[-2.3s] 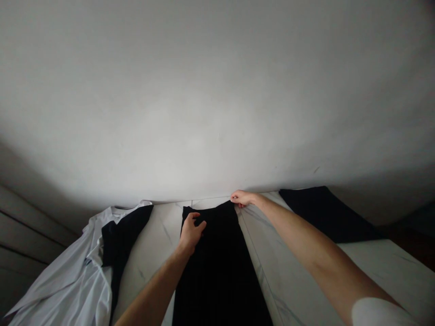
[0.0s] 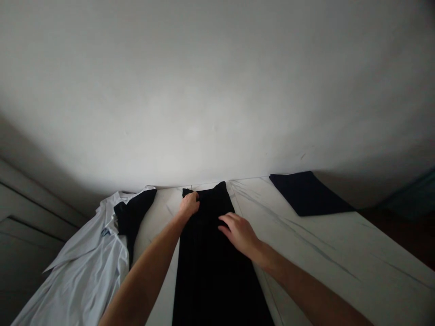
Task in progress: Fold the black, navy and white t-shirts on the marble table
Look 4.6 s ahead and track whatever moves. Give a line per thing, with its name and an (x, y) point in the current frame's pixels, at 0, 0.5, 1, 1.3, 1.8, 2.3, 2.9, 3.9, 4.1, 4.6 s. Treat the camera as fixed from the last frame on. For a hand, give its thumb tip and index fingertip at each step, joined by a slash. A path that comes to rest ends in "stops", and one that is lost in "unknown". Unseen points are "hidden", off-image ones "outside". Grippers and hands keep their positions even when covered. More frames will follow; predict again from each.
left hand: (196, 203)/(198, 198) (197, 213)/(204, 206) (193, 209)/(199, 208) (216, 214)/(214, 202) (230, 195)/(230, 187) (229, 213)/(230, 199) outside outside (200, 255)/(203, 240) (203, 226)/(206, 216)
right hand: (221, 229)/(216, 223) (208, 214)/(207, 215) (213, 222)/(207, 218) (236, 209)/(232, 206) unknown

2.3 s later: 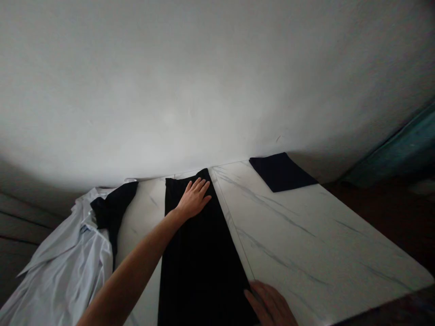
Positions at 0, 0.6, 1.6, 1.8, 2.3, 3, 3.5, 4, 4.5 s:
left hand: (210, 196)/(210, 183) outside outside/(178, 316) (182, 237)/(184, 223) (185, 211)/(188, 202) (192, 208)/(195, 204) (193, 212)/(193, 214) (193, 202)/(188, 191) outside
right hand: (252, 316)/(243, 295) (257, 323)/(250, 311) (192, 221)/(193, 215) (194, 207)/(191, 200) (195, 214)/(187, 213) (199, 208)/(199, 203) (200, 212)/(195, 208) (198, 220)/(196, 203) (211, 264)/(208, 263)

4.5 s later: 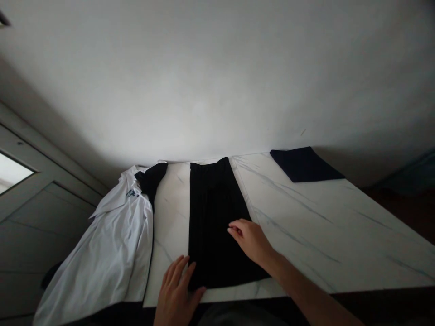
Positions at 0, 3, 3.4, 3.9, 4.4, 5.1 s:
black t-shirt: (219, 225) (220, 208) stops
left hand: (197, 282)/(194, 264) (199, 181)/(199, 179) (196, 179)/(192, 174) (193, 210)/(191, 214) (194, 205)/(191, 208) (198, 224)/(192, 227)

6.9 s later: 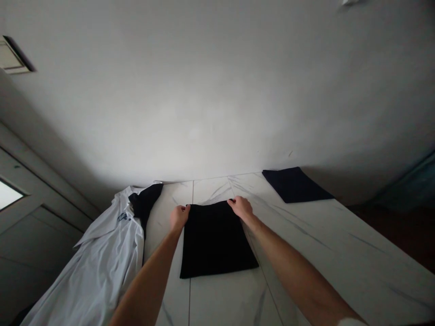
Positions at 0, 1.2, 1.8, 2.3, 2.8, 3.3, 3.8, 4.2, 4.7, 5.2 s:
left hand: (189, 204)/(188, 210) (210, 224)/(208, 211) (205, 218)/(202, 206) (214, 243)/(211, 225) (213, 276)/(210, 251) (219, 286)/(218, 260) (227, 288)/(218, 262) (217, 282)/(220, 260) (250, 274)/(250, 253) (249, 274)/(252, 254)
right hand: (229, 200)/(233, 203) (217, 218)/(218, 203) (221, 214)/(223, 200) (219, 243)/(218, 219) (221, 244)/(218, 224) (187, 208)/(187, 208) (185, 206)/(187, 208) (218, 202)/(216, 199) (229, 191)/(233, 197) (227, 197)/(228, 198)

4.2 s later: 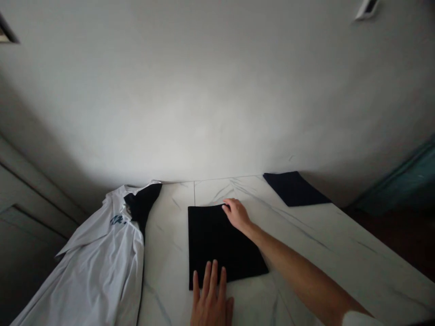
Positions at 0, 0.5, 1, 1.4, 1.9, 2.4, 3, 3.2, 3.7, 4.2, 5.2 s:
left hand: (225, 292)/(229, 267) (260, 281)/(260, 259) (260, 282)/(262, 260) (268, 287)/(262, 261) (243, 228)/(249, 222) (247, 226)/(248, 227) (244, 215)/(242, 204) (246, 215)/(243, 203) (202, 214)/(202, 204) (201, 210)/(199, 202) (202, 210)/(198, 211)
right hand: (224, 205)/(220, 202) (233, 194)/(237, 200) (231, 200)/(233, 201) (231, 198)/(232, 196) (261, 247)/(261, 251) (264, 260)/(264, 267) (266, 262)/(266, 270) (265, 263)/(266, 273) (237, 218)/(231, 208) (231, 215)/(229, 202) (229, 206)/(235, 205)

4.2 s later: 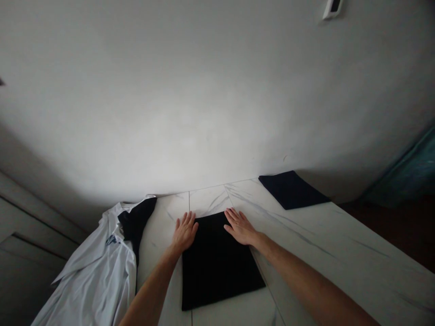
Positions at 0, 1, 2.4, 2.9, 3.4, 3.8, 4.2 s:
black t-shirt: (217, 259) (216, 257) (326, 189) (292, 192) (289, 195) (290, 193) (291, 192)
left hand: (194, 223)/(193, 213) (194, 223)/(191, 223) (307, 172)/(299, 167) (266, 174)/(265, 173) unknown
right hand: (225, 225)/(224, 211) (222, 215)/(228, 214) (343, 164)/(336, 160) (293, 170)/(291, 166) (291, 169)/(291, 166) (292, 168)/(291, 165) (285, 177)/(284, 170)

